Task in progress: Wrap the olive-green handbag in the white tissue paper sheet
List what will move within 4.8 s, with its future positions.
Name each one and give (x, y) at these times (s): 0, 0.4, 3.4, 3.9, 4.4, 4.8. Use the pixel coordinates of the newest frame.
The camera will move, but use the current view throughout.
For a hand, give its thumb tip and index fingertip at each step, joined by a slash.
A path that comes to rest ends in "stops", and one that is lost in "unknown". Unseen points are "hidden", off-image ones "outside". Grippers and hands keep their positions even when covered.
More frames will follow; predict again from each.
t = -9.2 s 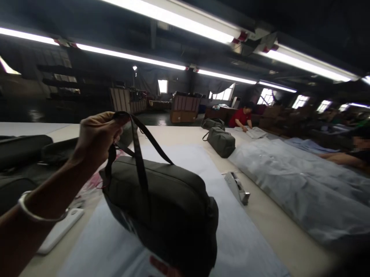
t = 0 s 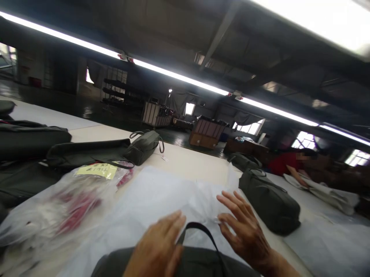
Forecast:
white tissue paper sheet: (173, 208) (207, 232) outside outside outside outside
right hand: (224, 221)/(220, 222) outside outside outside outside outside

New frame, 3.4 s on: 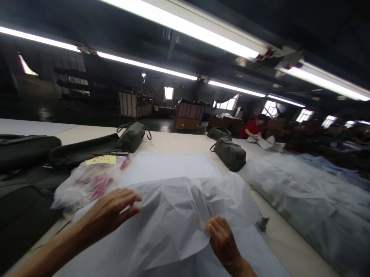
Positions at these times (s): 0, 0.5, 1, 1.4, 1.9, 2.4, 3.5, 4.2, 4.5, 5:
olive-green handbag: hidden hidden hidden hidden hidden hidden (178, 215) (181, 207) (177, 203) (178, 200)
white tissue paper sheet: (173, 219) (179, 219) (178, 214) (183, 212) (180, 212) (180, 212) (176, 213) (176, 210) (175, 207) (182, 230)
left hand: (139, 214)/(141, 207) (173, 214)/(178, 186) (172, 217)/(178, 187) (171, 215)/(178, 188) (171, 216)/(178, 188) (172, 212)/(179, 189) (188, 218)/(198, 194) (190, 226)/(198, 197) stops
right hand: (209, 227)/(206, 234) (207, 194)/(209, 201) (206, 192)/(206, 198) (232, 179)/(237, 179) (239, 194)/(239, 196) (204, 194)/(202, 196) (203, 202)/(203, 185) (200, 218)/(202, 198) (199, 230)/(198, 230) outside

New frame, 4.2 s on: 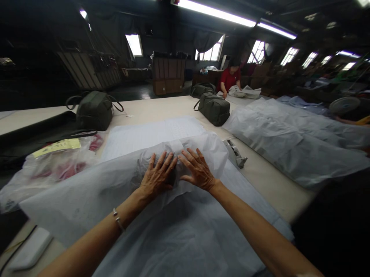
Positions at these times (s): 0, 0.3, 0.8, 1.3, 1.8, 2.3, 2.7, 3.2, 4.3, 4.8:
olive-green handbag: (168, 169) (164, 168) (167, 167) (166, 169) (167, 167) (167, 168) (167, 166) (168, 168) (166, 176) (142, 189)
white tissue paper sheet: (156, 177) (156, 175) (166, 192) (166, 198) (165, 202) (165, 206) (165, 204) (162, 205) (149, 175) (132, 193)
left hand: (172, 186)/(177, 160) (171, 187)/(177, 159) (173, 187)/(178, 159) (175, 188)/(179, 159) (174, 188)/(179, 159) (174, 187)/(178, 159) (171, 186)/(178, 159) (171, 187)/(177, 160) (164, 174)/(171, 164) (70, 267)/(76, 256)
right hand: (181, 178)/(180, 161) (182, 187)/(181, 187) outside outside outside (222, 262)/(219, 262) (225, 254)/(223, 256) (226, 243)/(218, 248) (177, 150)/(180, 152) (174, 151)/(181, 150)

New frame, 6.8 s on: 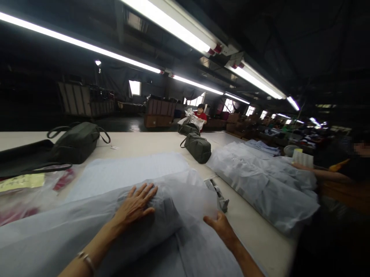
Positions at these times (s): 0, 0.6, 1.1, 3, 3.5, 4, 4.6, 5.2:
olive-green handbag: (133, 227) (150, 215) (147, 217) (140, 220) (139, 222) (143, 223) hidden hidden
white tissue paper sheet: (133, 219) (157, 201) (157, 201) (149, 209) (142, 215) (129, 224) (123, 228) (127, 218)
piece of clear tape: hidden hidden hidden hidden (231, 207) (208, 184) (154, 186) (153, 185)
left hand: (154, 208)/(156, 189) (147, 211)/(152, 188) (146, 212)/(151, 188) (140, 197)/(142, 182) (143, 196)/(143, 185) (145, 196)/(148, 183) (147, 197)/(149, 181) (146, 200)/(146, 180)
right hand: (206, 216)/(204, 209) (199, 167)/(196, 166) (205, 182)/(198, 176) unknown

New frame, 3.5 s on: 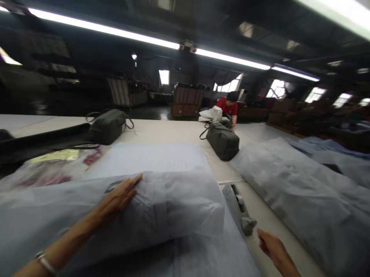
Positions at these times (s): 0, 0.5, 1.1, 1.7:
white tissue paper sheet: (130, 212) (112, 219) (107, 221) (116, 210)
piece of clear tape: (256, 230) (218, 196) (147, 182) (151, 178)
right hand: (253, 222)/(259, 232) (210, 199)/(215, 204) (151, 189)/(151, 184) (150, 185)/(150, 175)

